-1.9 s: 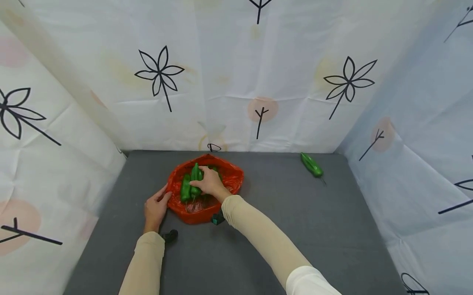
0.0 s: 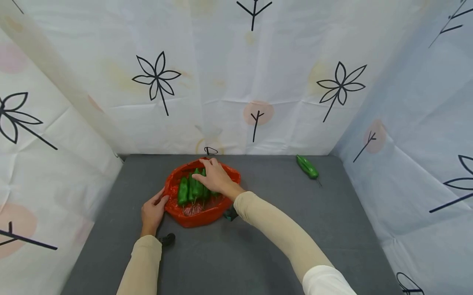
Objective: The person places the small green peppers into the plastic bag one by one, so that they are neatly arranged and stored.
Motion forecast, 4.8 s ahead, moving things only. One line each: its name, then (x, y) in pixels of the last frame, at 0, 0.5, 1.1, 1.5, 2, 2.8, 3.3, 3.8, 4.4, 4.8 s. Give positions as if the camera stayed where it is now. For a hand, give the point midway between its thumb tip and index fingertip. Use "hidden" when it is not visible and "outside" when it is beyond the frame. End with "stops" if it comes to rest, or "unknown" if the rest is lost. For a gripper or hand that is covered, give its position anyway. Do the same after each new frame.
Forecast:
right hand: (194, 168) (199, 168) (204, 169) unknown

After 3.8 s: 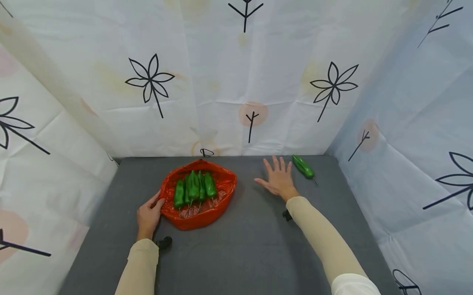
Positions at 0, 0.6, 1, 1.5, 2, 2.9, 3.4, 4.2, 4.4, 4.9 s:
small green pepper: (304, 167) (304, 167) (304, 167) (304, 167) (304, 167) (301, 166) (297, 164) (287, 164) (284, 164) (275, 166)
right hand: (259, 169) (274, 171) (283, 170) (295, 167) (301, 167) (303, 168) (299, 165) (287, 162) (283, 161) (275, 162)

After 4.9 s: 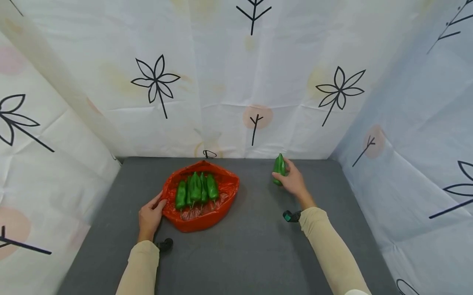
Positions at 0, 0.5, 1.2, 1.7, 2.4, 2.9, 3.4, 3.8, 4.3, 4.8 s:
small green pepper: (279, 170) (271, 169) (256, 171) (249, 172) (236, 171) (226, 173) (216, 176) (211, 178) (207, 180) (204, 181)
right hand: (278, 165) (270, 164) (253, 166) (246, 167) (231, 168) (222, 169) (213, 171) (209, 173) (204, 176) (201, 176)

